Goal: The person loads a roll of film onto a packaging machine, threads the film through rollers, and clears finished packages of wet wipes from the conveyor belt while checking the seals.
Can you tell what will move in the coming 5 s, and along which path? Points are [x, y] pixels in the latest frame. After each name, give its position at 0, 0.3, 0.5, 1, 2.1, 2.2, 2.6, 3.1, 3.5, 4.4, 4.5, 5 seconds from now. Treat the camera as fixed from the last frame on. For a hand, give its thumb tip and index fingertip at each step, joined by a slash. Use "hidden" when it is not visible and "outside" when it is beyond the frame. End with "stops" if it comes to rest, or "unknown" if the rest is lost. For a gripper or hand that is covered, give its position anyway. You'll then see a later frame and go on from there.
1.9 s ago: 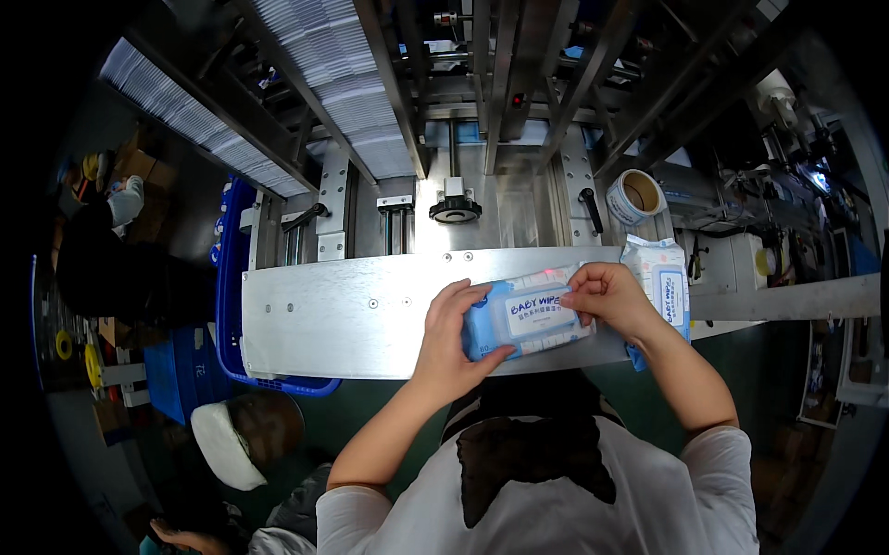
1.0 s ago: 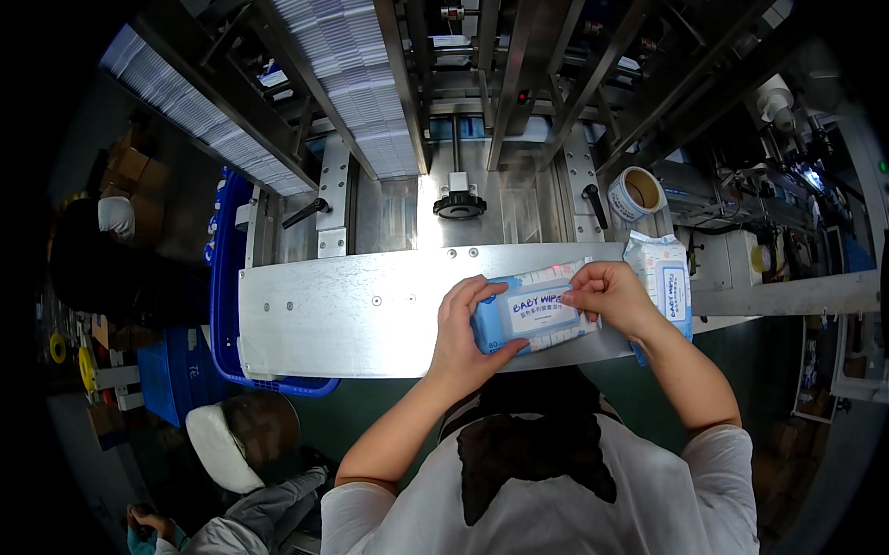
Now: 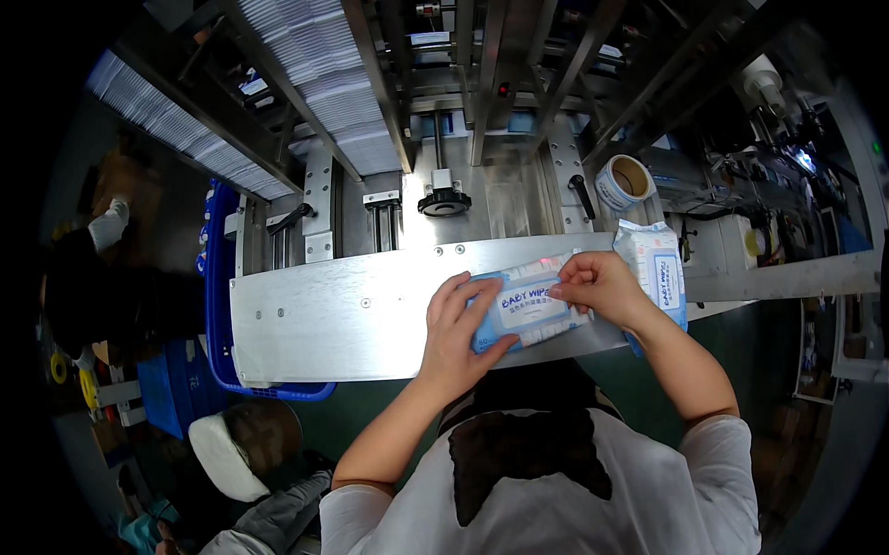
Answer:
blue and white baby wipes pack: [528, 304] [528, 303] [529, 303] [530, 303] [496, 330] [476, 348] [400, 413] [423, 397] [616, 357] [788, 275] [796, 254] [757, 131]
blue and white baby wipes pack: [653, 280] [653, 280] [653, 280] [653, 280] [653, 280] [653, 280] [653, 280] [653, 280] [649, 278] [638, 274] [611, 275] hidden
baby wipes label sticker: [531, 302] [527, 302] [527, 301] [525, 302] hidden hidden hidden hidden hidden [783, 281] [790, 257] [754, 128]
left hand: [508, 340]/[499, 287] [505, 342]/[517, 310] [503, 345]/[510, 309] [502, 347]/[475, 273] [478, 371]/[401, 297] [468, 382]/[372, 315] [426, 430]/[310, 375] [437, 401]/[332, 338] [555, 360]/[530, 257] [683, 320]/[688, 259] [651, 313]/[646, 256] [609, 324]/[560, 304]
right hand: [552, 294]/[559, 290] [549, 298]/[562, 291] [561, 288]/[574, 268] [554, 348]/[569, 268] [458, 231]/[463, 245] [423, 245]/[434, 258] [315, 328]/[341, 316] [387, 308]/[405, 297] [689, 357]/[674, 328] [782, 287]/[777, 270] [790, 258]/[789, 248] [753, 126]/[759, 138]

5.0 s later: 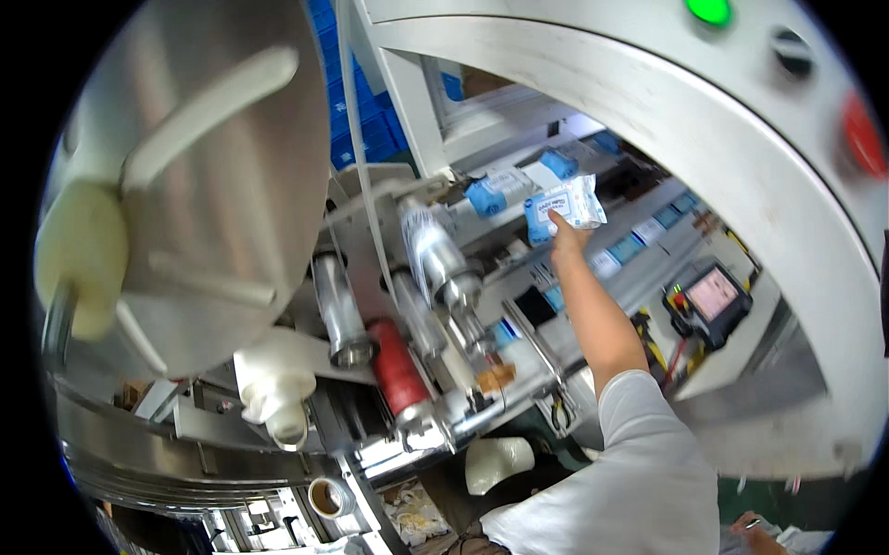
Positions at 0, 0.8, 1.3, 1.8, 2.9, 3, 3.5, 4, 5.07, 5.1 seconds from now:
blue and white baby wipes pack: [563, 210] [472, 195] hidden hidden hidden hidden hidden hidden hidden hidden
right hand: [547, 213]/[577, 209] [488, 208]/[484, 211] [420, 519]/[413, 511] outside outside outside outside outside outside outside

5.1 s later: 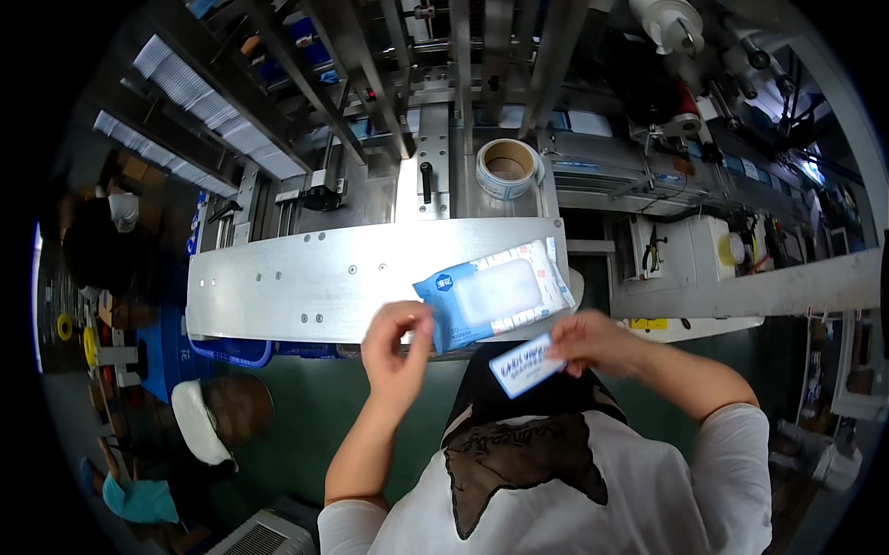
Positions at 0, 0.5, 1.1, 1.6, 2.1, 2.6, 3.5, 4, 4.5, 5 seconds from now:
roll of baby wipes labels: [507, 168] [507, 168] [511, 169] [378, 338] [406, 329] [434, 302] [497, 187] stops
baby wipes label sticker: [526, 365] [536, 397] hidden hidden hidden [515, 391] stops
baby wipes label sticker: hidden hidden hidden hidden [413, 271] [433, 271] [655, 217] [504, 228] [472, 285] [514, 276]
left hand: [436, 328]/[435, 318] [505, 417]/[525, 408] [481, 379]/[492, 369] [393, 361]/[340, 282] [425, 357]/[383, 293] [455, 320]/[450, 276] [458, 195]/[477, 188] [467, 236]/[479, 222] [465, 282]/[468, 270] [438, 286]/[431, 257]
right hand: [549, 335]/[556, 335] [596, 313]/[603, 310] [523, 144]/[526, 136] [414, 286]/[367, 267] [425, 302]/[394, 221] [470, 305]/[446, 260] [676, 226]/[668, 224] [528, 287]/[540, 230] [510, 261]/[510, 248] [534, 268]/[546, 266]

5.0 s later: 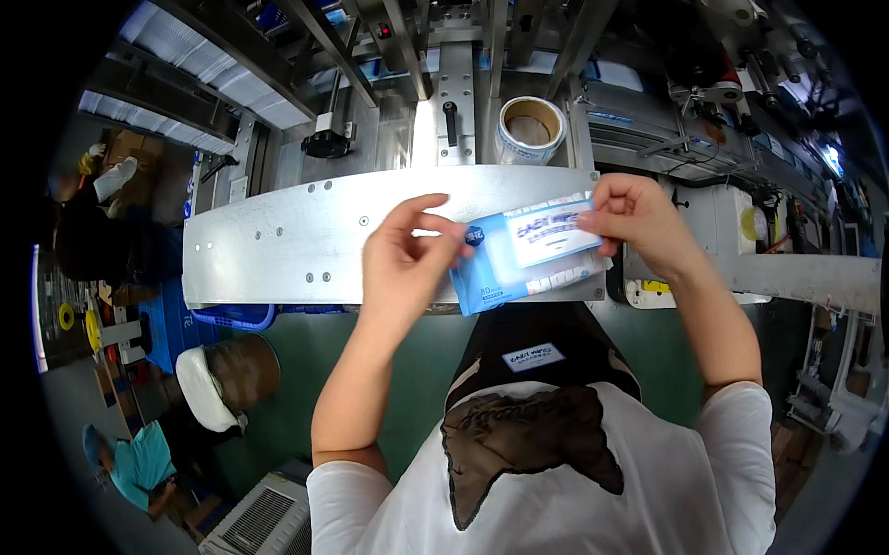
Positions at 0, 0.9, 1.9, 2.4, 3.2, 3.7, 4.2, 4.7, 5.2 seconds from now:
blue and white baby wipes pack: [528, 255] [524, 251] [526, 251] [529, 252] [534, 251] [564, 308] [592, 341] [605, 272] [758, 184]
baby wipes label sticker: [553, 232] [538, 246] [537, 250] [535, 249] [526, 253] [546, 262] [571, 272] [601, 285] [774, 203]
left hand: [468, 239]/[459, 207] [514, 292]/[464, 214] [514, 292]/[469, 219] [514, 308]/[519, 257] [502, 298]/[481, 218] [524, 351]/[480, 259] [541, 375]/[508, 284] [552, 331]/[524, 237] [712, 255]/[762, 200]
right hand: [576, 225]/[589, 223] [563, 240]/[567, 239] [560, 240]/[570, 240] [561, 246]/[582, 218] [549, 284]/[523, 253] [574, 248]/[556, 249] [630, 310]/[602, 294] [634, 367]/[629, 337] [775, 202]/[758, 182]

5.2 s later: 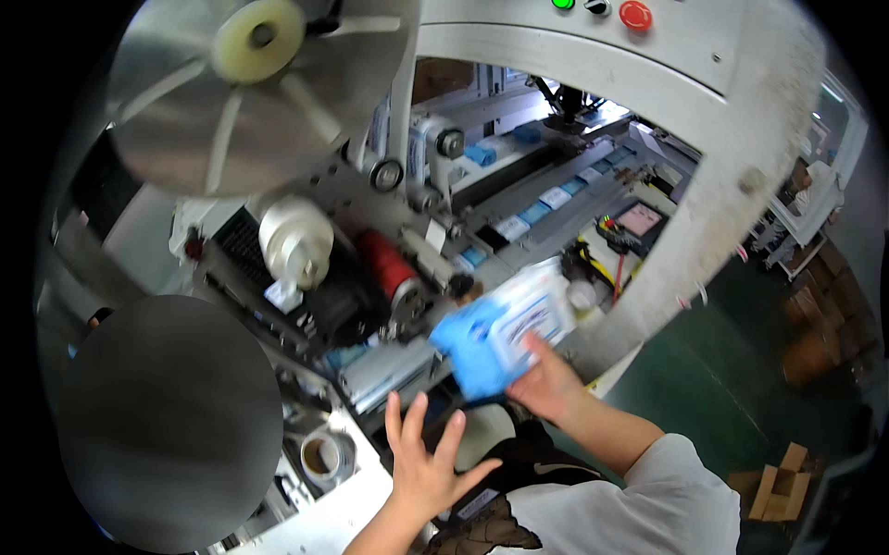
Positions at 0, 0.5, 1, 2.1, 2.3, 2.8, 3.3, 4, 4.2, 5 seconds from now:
blue and white baby wipes pack: [506, 327] [517, 164] [467, 161] hidden hidden hidden hidden hidden hidden hidden
blue and white baby wipes pack: hidden hidden hidden [507, 158] [526, 239] [511, 379] [560, 411] [482, 537] outside [338, 526]
baby wipes label sticker: [528, 330] [508, 164] [460, 164] hidden hidden hidden hidden hidden hidden hidden
white plastic flip lid: hidden hidden hidden [518, 148] [541, 227] [530, 376] [574, 404] [469, 532] outside [328, 516]
left hand: [484, 461]/[452, 418] [412, 493]/[352, 508] [400, 505]/[352, 519] [441, 429]/[437, 414] [473, 362]/[465, 338] [434, 376]/[457, 358] [473, 417]/[491, 396] [382, 538]/[415, 507] outside/[360, 534] [326, 554]/[299, 523]
right hand: [521, 337]/[503, 327] [502, 165]/[519, 165] [463, 161]/[481, 164] [490, 186]/[495, 190] [507, 303]/[509, 300] [558, 392]/[540, 372] [601, 415]/[574, 385] [440, 500]/[443, 496] [354, 533]/[360, 529] [368, 554]/[335, 538]

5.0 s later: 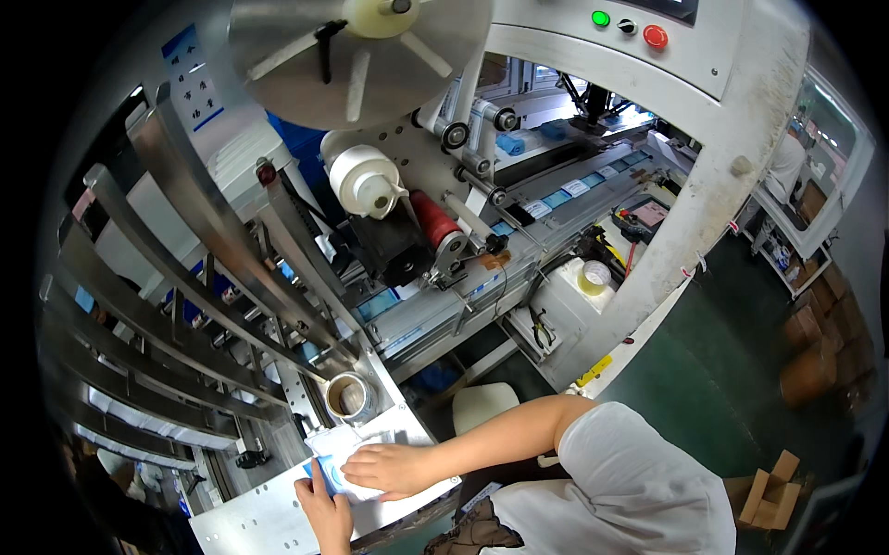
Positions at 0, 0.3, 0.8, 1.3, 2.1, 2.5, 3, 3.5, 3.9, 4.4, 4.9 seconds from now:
blue and white baby wipes pack: [354, 469] [356, 469] [363, 475] [366, 482] [364, 480] [338, 495] [328, 511] [328, 511] hidden hidden hidden
white plastic flip lid: [347, 455] [343, 452] [346, 458] [369, 459] hidden hidden [411, 456] [400, 462] [384, 450] hidden hidden
left hand: [336, 500]/[313, 466] [342, 498]/[321, 470] [333, 480]/[331, 480] [356, 495]/[327, 480] [372, 518]/[323, 489] [358, 524]/[292, 499] [401, 467]/[416, 462] [419, 466]/[398, 451] [392, 460]/[369, 447] [415, 471]/[388, 458] [401, 457]/[373, 465]
right hand: [382, 499]/[351, 478] [376, 491]/[356, 483] [368, 494]/[353, 485] [370, 507]/[360, 497] [528, 262]/[532, 268] [670, 151]/[656, 142] [416, 444]/[416, 424] [427, 455]/[425, 447] [521, 207]/[516, 208] [490, 175]/[491, 176] [458, 180]/[464, 184]

